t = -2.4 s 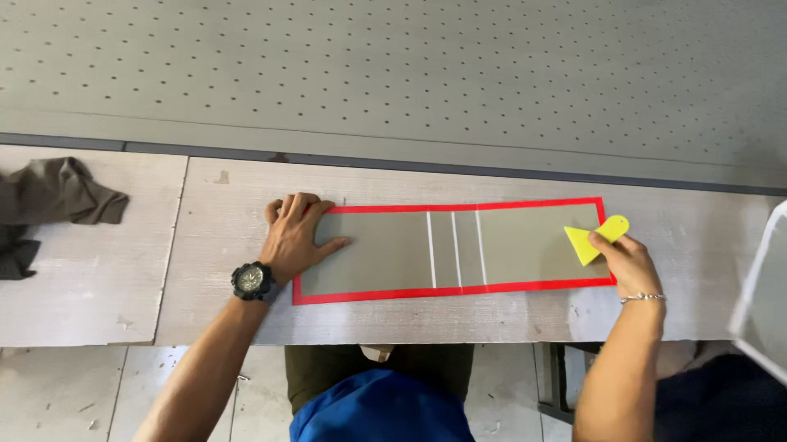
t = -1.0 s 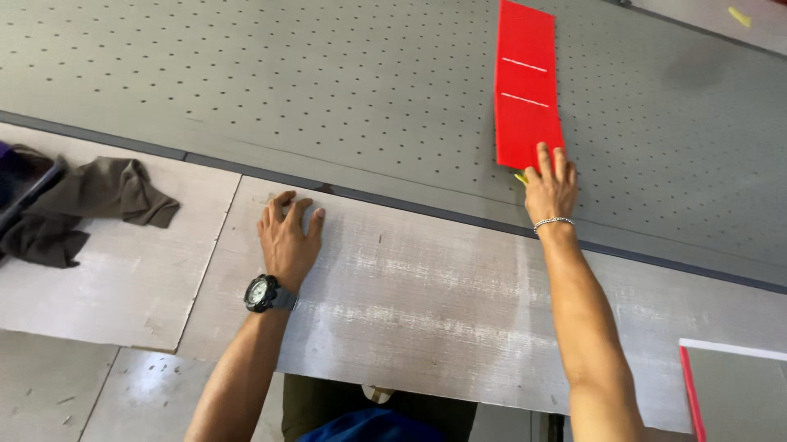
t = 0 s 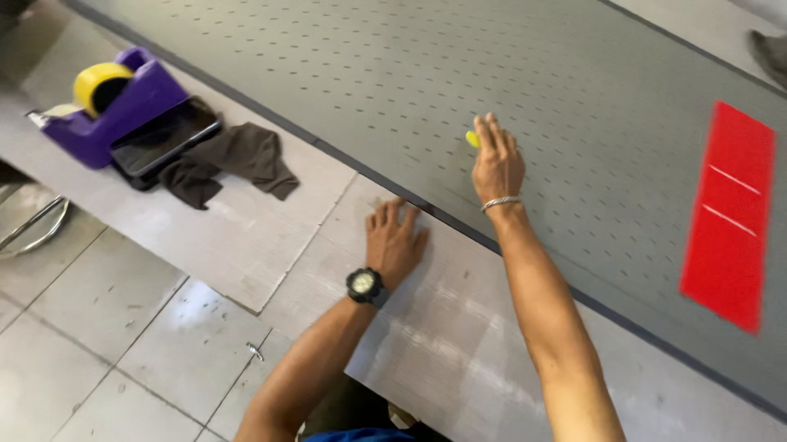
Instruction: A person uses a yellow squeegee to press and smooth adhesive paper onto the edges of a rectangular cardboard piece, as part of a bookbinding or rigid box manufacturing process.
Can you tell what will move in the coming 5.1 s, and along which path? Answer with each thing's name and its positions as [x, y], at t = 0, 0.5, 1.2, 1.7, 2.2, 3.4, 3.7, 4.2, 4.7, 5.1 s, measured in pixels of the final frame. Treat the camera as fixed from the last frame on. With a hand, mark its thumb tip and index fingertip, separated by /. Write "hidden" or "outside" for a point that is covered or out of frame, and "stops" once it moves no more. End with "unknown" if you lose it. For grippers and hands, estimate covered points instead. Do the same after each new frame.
yellow squeegee: [473, 139] [450, 15] [480, 20] [471, 206] [519, 226] outside [562, 397] [541, 376] [452, 222] [373, 116]
cardboard panel with paper flaps: hidden hidden outside [487, 93] [491, 148] [499, 349] [503, 350] [509, 354] [533, 372] [491, 344]
cardboard panel with paper flaps: hidden hidden hidden [352, 30] [352, 30] [352, 30] [352, 30] [352, 30] [352, 30] [288, 25]
left hand: [426, 242]/[420, 219] [435, 241]/[422, 197] [437, 246]/[426, 200] [433, 215]/[427, 174] [433, 231]/[428, 201] [520, 385]/[540, 363] [523, 390]/[546, 365] [518, 376]/[529, 351] [489, 364]/[493, 315] [483, 361]/[486, 313]
right hand: [485, 148]/[479, 123] [461, 26]/[450, 3] [486, 37]/[486, 29] [476, 223]/[474, 212] [529, 247]/[525, 223] outside/[662, 431] [566, 405]/[562, 374] [549, 394]/[541, 361] [464, 228]/[452, 201] [386, 125]/[374, 92]

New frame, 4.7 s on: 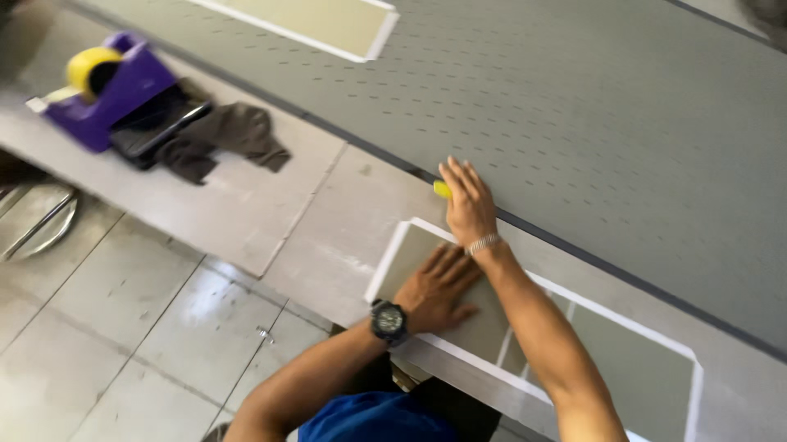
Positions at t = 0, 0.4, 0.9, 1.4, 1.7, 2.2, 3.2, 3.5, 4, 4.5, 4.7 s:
yellow squeegee: [443, 189] [360, 92] [402, 114] [524, 216] [547, 225] [490, 211] [533, 330] [662, 402] outside outside outside
cardboard panel with paper flaps: [531, 331] [490, 309] [523, 325] [523, 325] [523, 325] [523, 325] [523, 325] [523, 325] [489, 309] [480, 310] [482, 308]
cardboard panel with paper flaps: [301, 20] [259, 0] [324, 34] [433, 127] [459, 140] [399, 137] [337, 148] [318, 189] stops
left hand: [484, 318]/[486, 274] [478, 316]/[479, 272] [414, 216]/[413, 194] [323, 107]/[297, 102] [342, 107]/[316, 105] [258, 55]/[230, 31] [281, 42]/[235, 13] [414, 81]/[404, 28] [674, 382]/[738, 379] [674, 417]/[731, 411] [683, 409]/[739, 407]
right hand: [454, 195]/[441, 168] [373, 100]/[359, 68] [414, 125]/[403, 102] [531, 227]/[518, 202] [551, 232]/[540, 211] [503, 234]/[482, 208] [523, 332]/[513, 303] [666, 413]/[664, 380] outside outside outside

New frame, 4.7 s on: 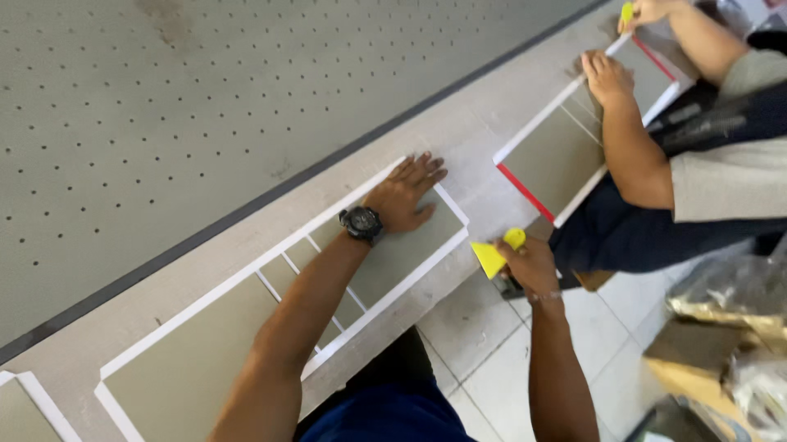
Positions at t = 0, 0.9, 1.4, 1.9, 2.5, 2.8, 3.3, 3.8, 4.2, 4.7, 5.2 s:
yellow squeegee: [497, 252] [419, 233] [449, 191] [484, 179] [397, 167] [420, 212] [378, 201] [422, 192] [394, 180] [372, 201] [430, 147]
cardboard panel with paper flaps: [301, 292] [309, 288] [307, 283] [291, 294] [301, 292] [302, 291] [313, 290] [336, 262] [348, 259] [352, 254] [358, 256]
left hand: [438, 213]/[452, 176] [427, 188]/[440, 186] [425, 173]/[429, 169] [396, 188]/[407, 167] [387, 247]/[357, 222] [386, 251]/[361, 231] [378, 278]/[358, 237] [405, 243]/[377, 215] [361, 246]/[327, 215] [359, 269]/[330, 231] [356, 274]/[327, 241]
right hand: [500, 249]/[503, 257] [425, 250]/[418, 241] [449, 200]/[439, 194] [478, 186]/[482, 185] [399, 189]/[393, 182] [431, 224]/[413, 219] [392, 218]/[385, 213] [414, 208]/[421, 205] [393, 193]/[384, 188] [380, 210]/[358, 209] [423, 154]/[419, 149]

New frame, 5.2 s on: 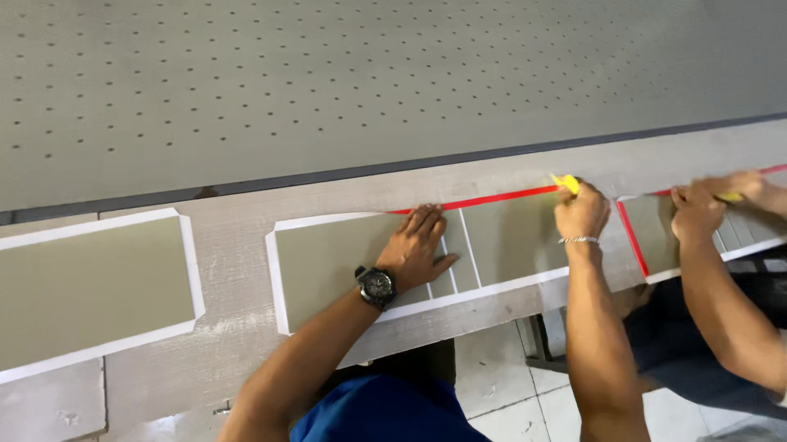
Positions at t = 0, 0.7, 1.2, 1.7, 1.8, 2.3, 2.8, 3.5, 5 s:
yellow squeegee: [567, 184] [424, 208] [397, 226] [529, 184] [466, 193] [358, 214] [345, 231] [464, 188] [592, 278]
cardboard panel with paper flaps: [439, 254] [435, 251] [433, 254] [436, 254] [436, 254] [430, 255] [431, 259] [428, 262] [405, 258]
left hand: [457, 263]/[447, 224] [402, 256]/[389, 222] [387, 265]/[379, 232] [378, 257]/[376, 242] [378, 258]/[376, 243] [333, 269]/[321, 235] [315, 274]/[305, 239] [328, 280]/[312, 251] [392, 335]/[413, 341]
right hand: [557, 188]/[555, 182] [430, 220]/[420, 216] [415, 235]/[395, 227] [521, 197]/[526, 194] [467, 213]/[467, 208] [363, 225]/[356, 223] [350, 239]/[334, 238] [464, 199]/[472, 192] [586, 281]/[584, 281]

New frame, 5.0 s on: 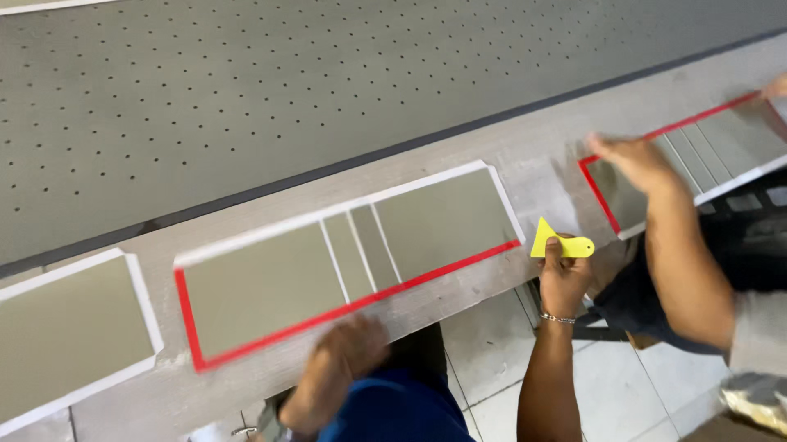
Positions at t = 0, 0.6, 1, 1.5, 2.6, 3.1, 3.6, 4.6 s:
yellow squeegee: [559, 243] [546, 223] [542, 230] [477, 217] [425, 290] [486, 139] [479, 194] [423, 203]
cardboard panel with paper flaps: [357, 258] [352, 266] [351, 270] [356, 275] [359, 273] [354, 264] [365, 260] [362, 260]
left hand: [352, 337]/[377, 339] [452, 246]/[452, 234] [478, 190]/[508, 156] [494, 189]/[502, 191] [458, 175]/[469, 154] [443, 234]/[404, 188] [446, 238]/[427, 205] [419, 251]/[414, 217]
right hand: [554, 247]/[553, 247] [539, 229]/[553, 235] [536, 234]/[544, 236] [484, 232]/[478, 223] [439, 302]/[430, 290] [487, 155]/[489, 145] [493, 214]/[474, 202] [433, 216]/[422, 207]

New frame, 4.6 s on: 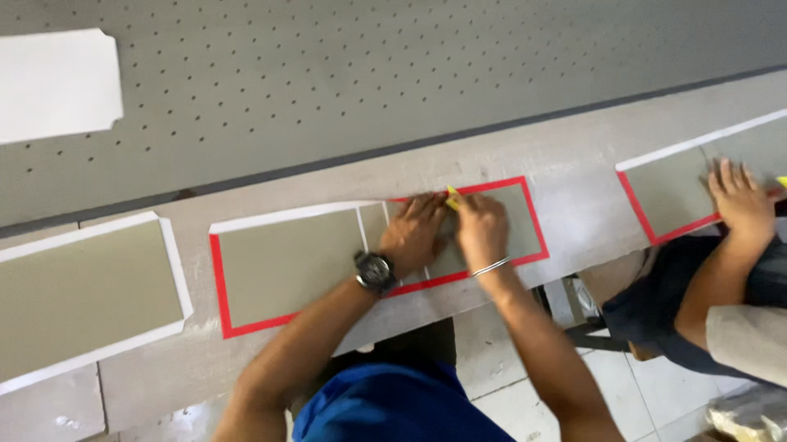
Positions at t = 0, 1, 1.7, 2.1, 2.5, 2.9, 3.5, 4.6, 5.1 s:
yellow squeegee: [454, 199] [402, 213] [384, 214] [481, 187] [435, 179] [412, 234] [395, 214] [577, 163] [464, 191]
cardboard panel with paper flaps: [387, 249] [393, 246] [393, 252] [440, 237] [450, 235] [447, 236] [443, 235] [451, 235] [450, 234]
left hand: [445, 246]/[445, 211] [393, 261]/[383, 222] [392, 260]/[384, 223] [436, 246]/[428, 211] [391, 248]/[369, 212] [389, 251]/[370, 218] [351, 258]/[332, 218] [329, 262]/[312, 230] [327, 261]/[314, 232]
right hand: [461, 213]/[452, 203] [419, 241]/[400, 226] [398, 226]/[397, 217] [475, 188]/[479, 184] [425, 194]/[424, 191] [422, 243]/[409, 238] [401, 225]/[386, 221] [568, 161]/[579, 160] [464, 202]/[471, 197]

